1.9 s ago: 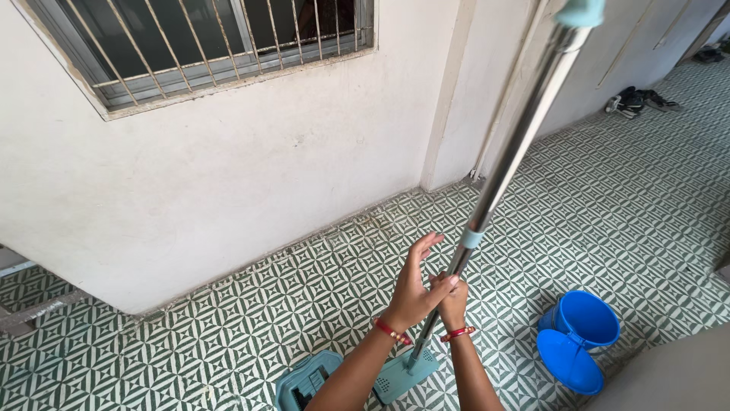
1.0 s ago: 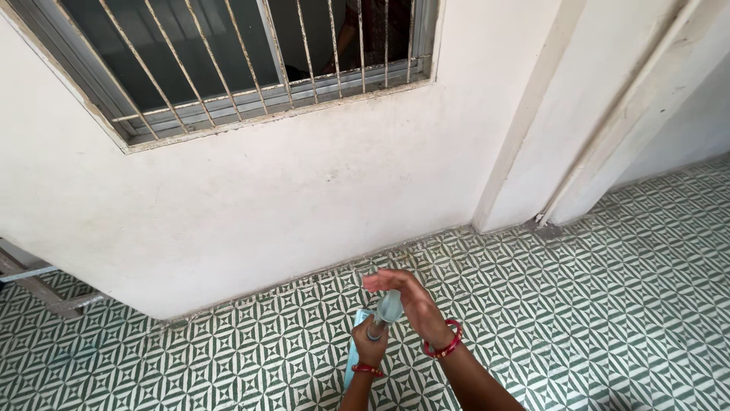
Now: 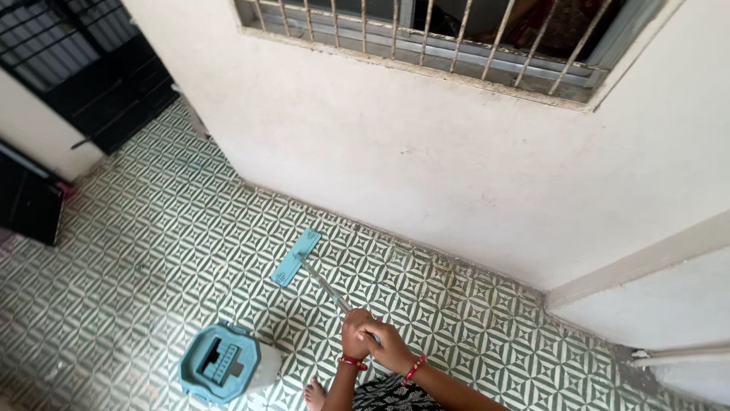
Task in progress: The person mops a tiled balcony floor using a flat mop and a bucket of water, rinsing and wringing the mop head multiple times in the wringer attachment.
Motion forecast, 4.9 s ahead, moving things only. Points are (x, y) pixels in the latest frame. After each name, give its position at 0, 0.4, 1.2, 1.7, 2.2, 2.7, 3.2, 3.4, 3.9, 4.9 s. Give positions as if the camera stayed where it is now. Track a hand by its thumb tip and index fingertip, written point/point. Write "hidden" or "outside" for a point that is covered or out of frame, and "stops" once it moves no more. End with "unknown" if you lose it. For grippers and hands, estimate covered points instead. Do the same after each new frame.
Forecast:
teal flat mop with metal handle: (333, 295) (359, 306) (324, 276) (304, 310) (286, 317) (227, 235) (232, 242) (259, 264) (362, 351) (304, 245)
left hand: (376, 319)/(373, 321) (418, 342)/(410, 343) (380, 316)/(373, 317) (380, 338)/(369, 343) (356, 368)/(350, 365) (271, 331)/(249, 313) (277, 319)/(261, 309) (300, 321)/(281, 309) (417, 371)/(413, 372) (337, 280)/(326, 256)
right hand: (360, 338)/(357, 336) (400, 347)/(403, 348) (364, 313)/(368, 315) (362, 333)/(368, 344) (340, 374)/(356, 385) (250, 259)/(255, 267) (242, 255)/(260, 262) (279, 277)/(300, 284) (397, 410)/outside (321, 276)/(337, 283)

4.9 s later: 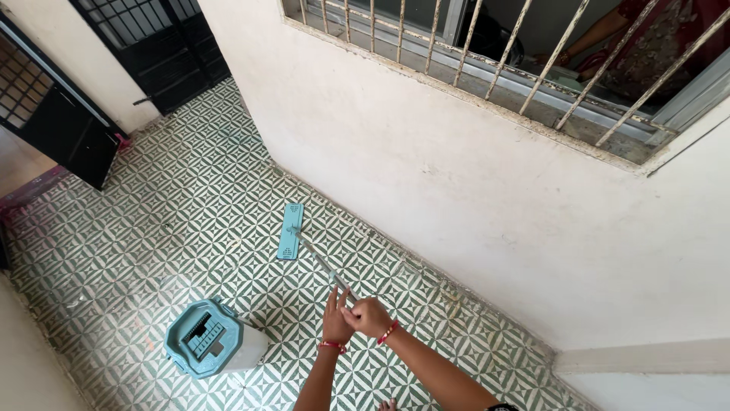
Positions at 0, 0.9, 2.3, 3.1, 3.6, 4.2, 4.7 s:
teal flat mop with metal handle: (327, 269) (390, 291) (468, 352) (424, 368) outside (426, 381) outside
left hand: (358, 311)/(349, 284) (432, 337)/(424, 325) (501, 409)/(495, 401) (446, 394)/(440, 383) outside outside outside
right hand: (342, 311)/(359, 320) (422, 380)/(438, 384) outside outside outside outside outside

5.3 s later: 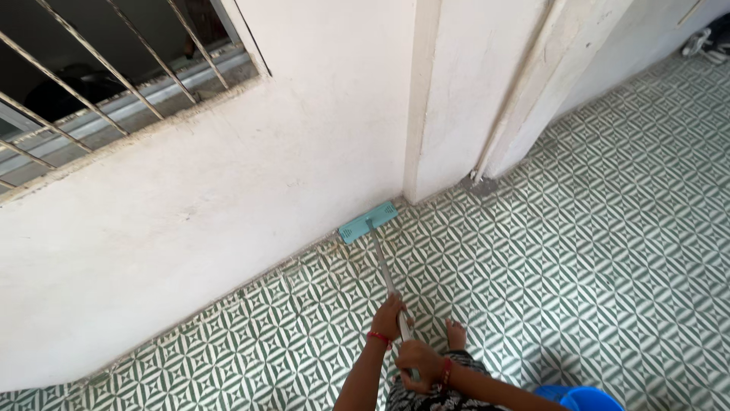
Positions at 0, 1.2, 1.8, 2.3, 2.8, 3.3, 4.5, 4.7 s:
teal flat mop with metal handle: (387, 275) (451, 241) (464, 289) (359, 276) (402, 311) (322, 354) (418, 345) (393, 355)
left hand: (416, 317)/(407, 302) (475, 283)/(474, 277) (491, 304)/(488, 304) (413, 285)/(393, 271) (477, 302)/(464, 300) (381, 327)/(374, 327) (456, 318)/(453, 324) (436, 339)/(425, 338)
right hand: (405, 373)/(411, 372) (515, 309)/(517, 308) (579, 285)/(578, 296) (419, 289)/(408, 287) (496, 302)/(490, 303) (406, 341)/(393, 345) (493, 315)/(497, 329) (464, 341)/(471, 345)

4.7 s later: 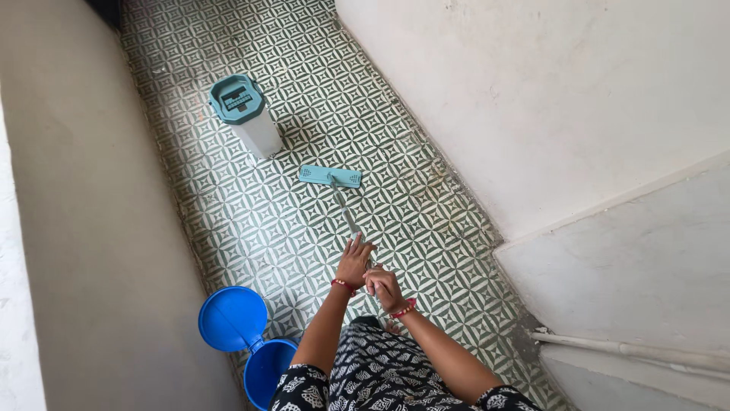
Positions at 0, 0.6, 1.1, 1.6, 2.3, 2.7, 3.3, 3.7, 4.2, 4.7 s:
teal flat mop with metal handle: (349, 219) (360, 260) (438, 365) (465, 316) (609, 410) (546, 329) (518, 291) (524, 349) outside (558, 388)
left hand: (376, 265)/(373, 253) (411, 287)/(390, 287) outside/(460, 399) (449, 388)/(434, 352) outside (543, 383)/(552, 370) (500, 317)/(511, 305) (521, 380)/(511, 371) outside outside
right hand: (376, 282)/(375, 293) (396, 326)/(411, 329) outside (458, 386)/(461, 383) outside outside (486, 350)/(492, 351) outside outside outside

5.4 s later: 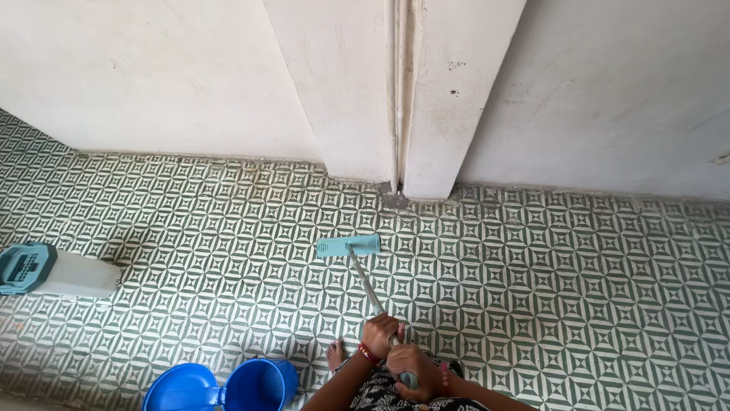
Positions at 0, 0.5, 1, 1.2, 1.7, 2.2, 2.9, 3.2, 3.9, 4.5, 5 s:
teal flat mop with metal handle: (371, 293) (320, 221) (360, 262) (380, 262) (391, 254) (401, 232) (352, 208) (341, 221) (262, 368) (202, 401) (197, 380)
blue plastic bin with hinged lid: (260, 386) (260, 386) (260, 386) (260, 386) (260, 386) (260, 386) (260, 386) (260, 386) (260, 386) (260, 386) (246, 402)
left hand: (403, 322)/(396, 334) (344, 253)/(342, 244) (374, 313)/(368, 307) (389, 312)/(383, 307) (383, 296)/(393, 290) (401, 278)/(395, 271) (356, 232)/(359, 227) (346, 255)/(351, 245) (250, 392)/(264, 383) (206, 398)/(217, 403) (166, 368)/(168, 382)
right hand: (400, 385)/(406, 377) (317, 282)/(324, 283) (327, 350)/(335, 351) (340, 344)/(347, 345) (352, 310)/(356, 312) (387, 264)/(381, 262) (302, 228)/(304, 232) (280, 244)/(282, 244) (171, 339)/(171, 342) (108, 371)/(110, 369) (111, 345)/(116, 344)

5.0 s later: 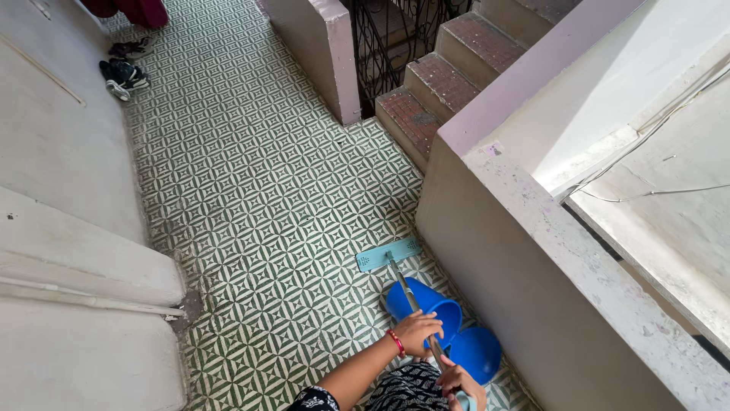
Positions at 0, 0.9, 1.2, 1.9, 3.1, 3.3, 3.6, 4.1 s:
teal flat mop with metal handle: (411, 299) (385, 340) (368, 336) (347, 385) (454, 360) (464, 350) (482, 339) (511, 370)
blue plastic bin with hinged lid: (425, 308) (438, 319) stops
left hand: (435, 350)/(440, 336) (440, 391)/(422, 385) (416, 377)/(403, 372) (405, 407)/outside (492, 363)/(470, 360) (502, 359)/(481, 353) (514, 362)/(494, 352) (533, 378)/(512, 377)
right hand: (446, 388)/(444, 387) outside (415, 406)/(410, 404) outside outside outside outside outside

